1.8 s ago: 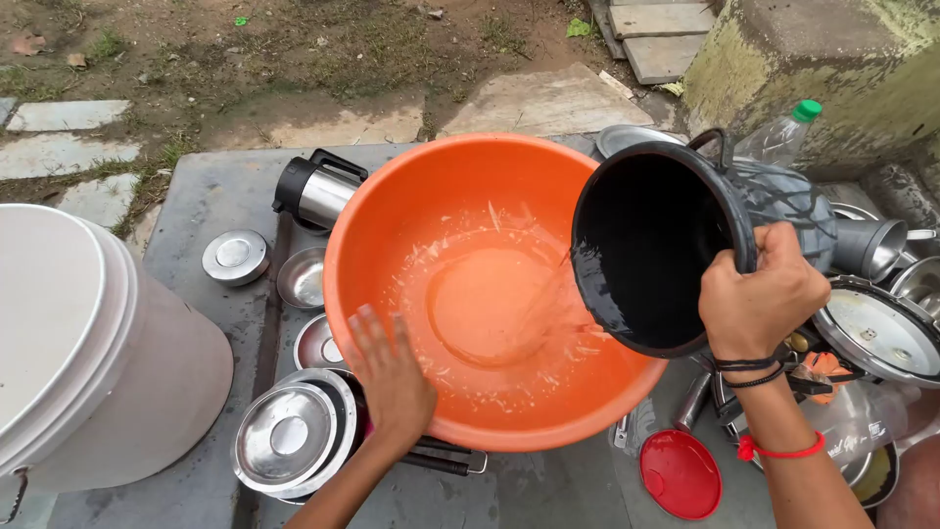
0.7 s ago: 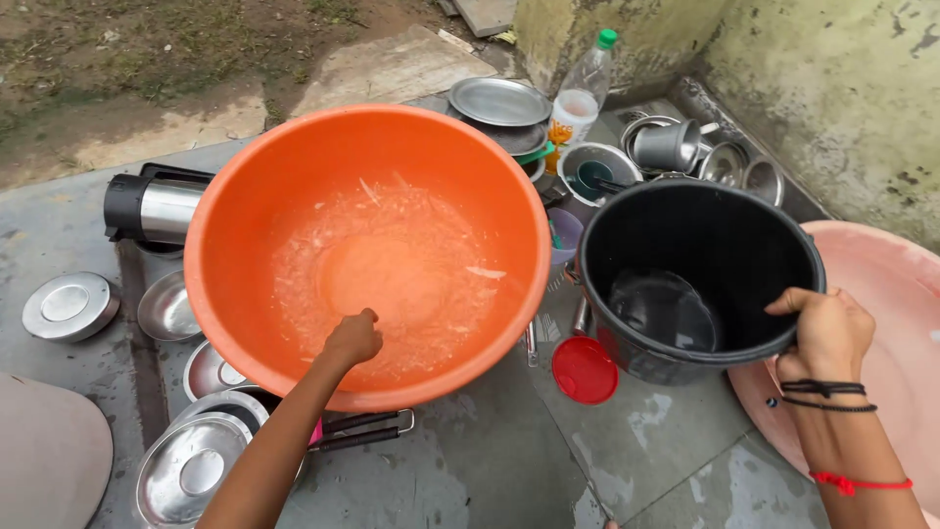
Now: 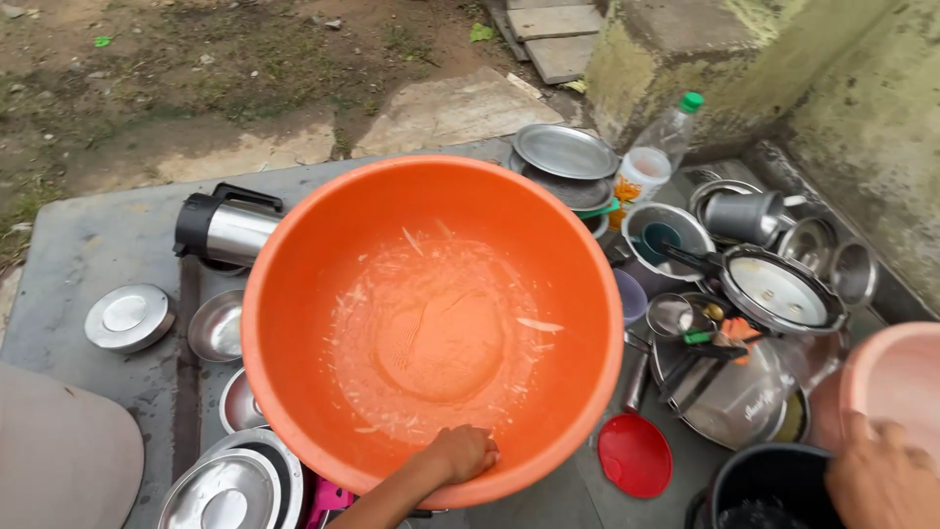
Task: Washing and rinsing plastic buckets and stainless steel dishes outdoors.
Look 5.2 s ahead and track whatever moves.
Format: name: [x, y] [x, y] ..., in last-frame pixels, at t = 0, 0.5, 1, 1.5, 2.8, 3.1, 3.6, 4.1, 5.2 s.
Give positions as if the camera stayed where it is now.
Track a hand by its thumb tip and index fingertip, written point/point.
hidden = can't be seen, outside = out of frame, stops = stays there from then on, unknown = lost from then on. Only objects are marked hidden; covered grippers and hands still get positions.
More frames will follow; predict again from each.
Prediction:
large orange plastic basin: [433, 332] [459, 280] [453, 266] [458, 268] [459, 258] [457, 264] [441, 266] [443, 258] [411, 197]
left hand: [498, 456]/[493, 456] [316, 310]/[313, 254] [322, 308]/[304, 276] [324, 305]/[312, 270] [325, 304]/[316, 271] [319, 307]/[311, 279] [296, 304]/[285, 244] [294, 275]/[282, 251] [274, 216]/[251, 179]
right hand: [847, 457]/[855, 420] [458, 314]/[497, 283] [447, 348]/[440, 303] [376, 359]/[373, 335] [355, 292]/[380, 266] [461, 398]/[436, 361] [396, 409]/[398, 395] [503, 285]/[503, 251] [433, 359]/[431, 343]

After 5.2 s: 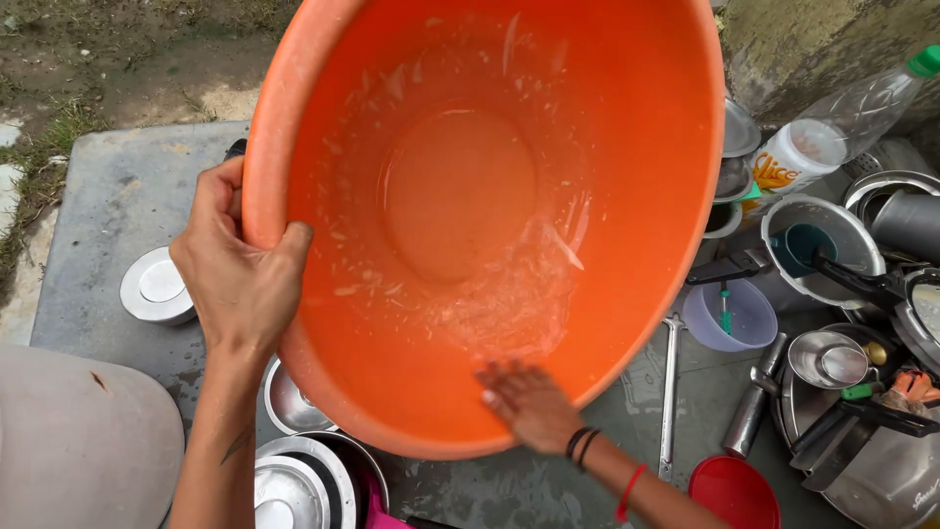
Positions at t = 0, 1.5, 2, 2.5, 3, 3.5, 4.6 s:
large orange plastic basin: [485, 206] [505, 214] [489, 207] [490, 199] [486, 195] [497, 196] [495, 231]
left hand: [290, 225]/[260, 169] [399, 367]/[334, 337] [338, 311]/[288, 260] [332, 299]/[287, 244] [322, 309]/[273, 259] [323, 297]/[282, 243] [340, 336]/[275, 269]
right hand: [483, 398]/[479, 369] [491, 445]/[468, 402] [487, 386]/[493, 362] [427, 335]/[444, 340] [522, 378]/[526, 349] [414, 310]/[440, 263] [332, 460]/[354, 369]

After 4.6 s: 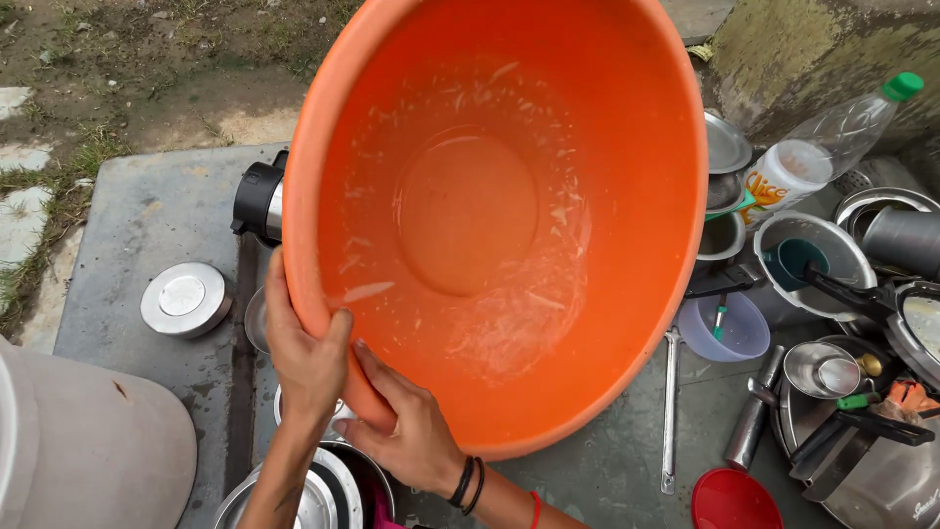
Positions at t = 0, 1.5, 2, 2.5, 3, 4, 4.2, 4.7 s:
large orange plastic basin: [492, 217] [508, 206] [528, 193] [491, 210] [496, 210] [488, 199] [483, 187] [484, 188]
left hand: [349, 312]/[292, 249] [357, 333]/[323, 305] [330, 271]/[300, 234] [317, 270]/[287, 238] [333, 273]/[304, 241] [328, 249]/[298, 213] [321, 242]/[290, 204] [306, 229]/[275, 193]
right hand: [339, 424]/[361, 346] [492, 429]/[465, 387] [546, 348]/[556, 311] [471, 351]/[473, 356] [513, 313]/[511, 310] [474, 390]/[460, 372] [605, 322]/[601, 292] [357, 301]/[358, 284]

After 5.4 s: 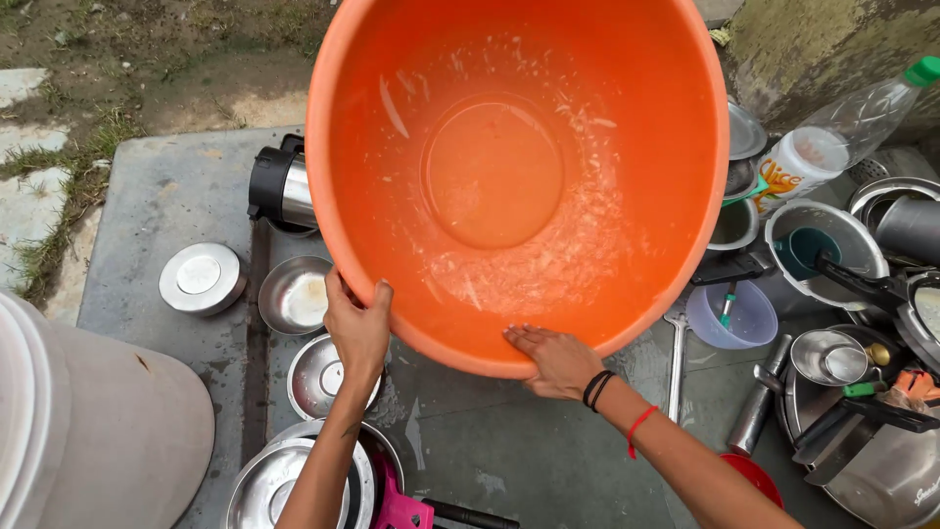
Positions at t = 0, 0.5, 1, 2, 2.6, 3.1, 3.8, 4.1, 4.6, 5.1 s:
large orange plastic basin: [514, 173] [459, 203] [456, 205] [463, 196] [482, 237] [560, 238] [579, 293] [577, 284] [585, 287] [557, 254]
left hand: [382, 281]/[350, 261] [311, 254]/[271, 187] [306, 235]/[270, 164] [311, 232]/[278, 154] [367, 237]/[314, 152] [468, 17]/outside [690, 100]/[632, 89] [621, 42]/[539, 61] [606, 29]/outside [524, 2]/outside
right hand: [529, 380]/[509, 331] [400, 352]/[370, 347] [555, 292]/[560, 249] [566, 303]/[568, 275] [573, 475]/[562, 425] [773, 163]/[759, 159] outside outside outside unknown

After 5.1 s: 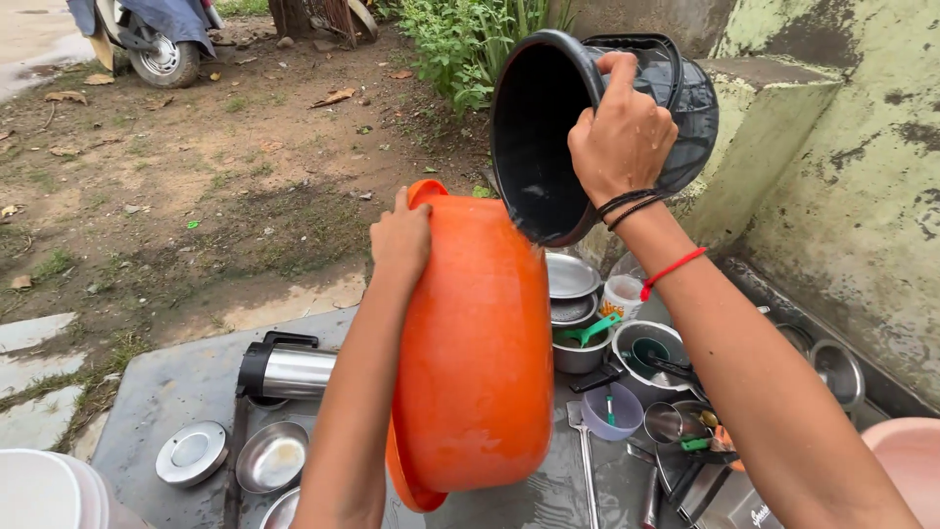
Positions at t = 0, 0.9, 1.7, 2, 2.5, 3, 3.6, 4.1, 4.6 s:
large orange plastic basin: [467, 345] [459, 335] [465, 334] [462, 332] [454, 327] [479, 346] [512, 367] [487, 358] [468, 351]
black plastic bucket: [595, 135] [658, 289] outside outside outside outside outside outside outside
left hand: [421, 219]/[428, 205] [420, 211]/[432, 195] [418, 222]/[434, 204] [431, 207]/[428, 183] [401, 213]/[393, 203] [453, 239]/[434, 239] [490, 254]/[492, 229] unknown
right hand: [592, 109]/[602, 66] [743, 273]/[765, 254] outside [785, 525]/[800, 503] [542, 219]/[525, 233] [644, 386]/[648, 377] outside outside outside

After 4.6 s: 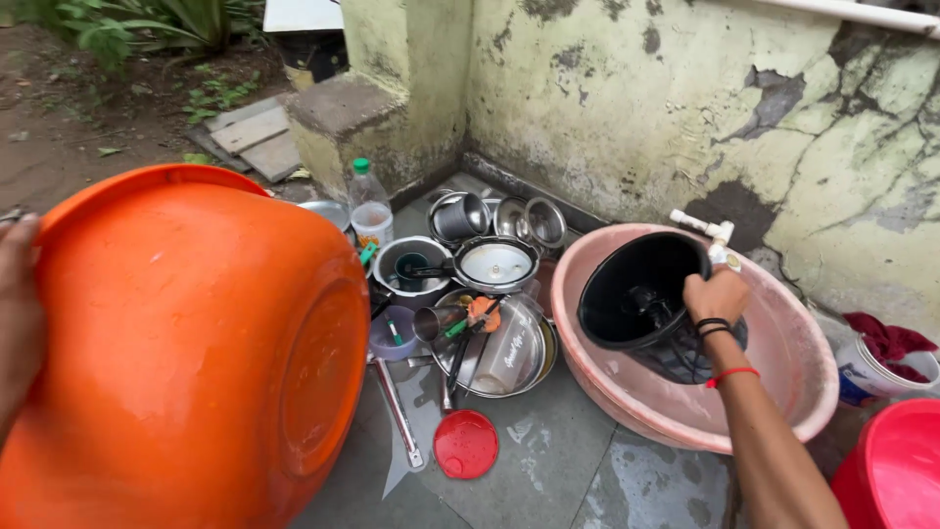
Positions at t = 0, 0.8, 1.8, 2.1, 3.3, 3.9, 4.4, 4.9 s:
large orange plastic basin: [184, 353] [207, 359] [212, 341] [208, 342] [160, 328] [146, 344] [153, 326] [212, 308]
black plastic bucket: [661, 306] [261, 90] [554, 394] [569, 413] hidden hidden [479, 354] [479, 354]
left hand: [25, 268]/[55, 272] [63, 243]/[53, 210] [66, 225]/[59, 198] [63, 221]/[58, 193] outside outside [3, 240]/outside [104, 298]/[59, 262]
right hand: [701, 279]/[713, 271] [360, 69]/[358, 55] [616, 393]/[624, 391] [626, 431]/[633, 426] [49, 285]/[20, 246] [338, 333]/[313, 341] [164, 301]/[185, 225] [481, 320]/[490, 300]

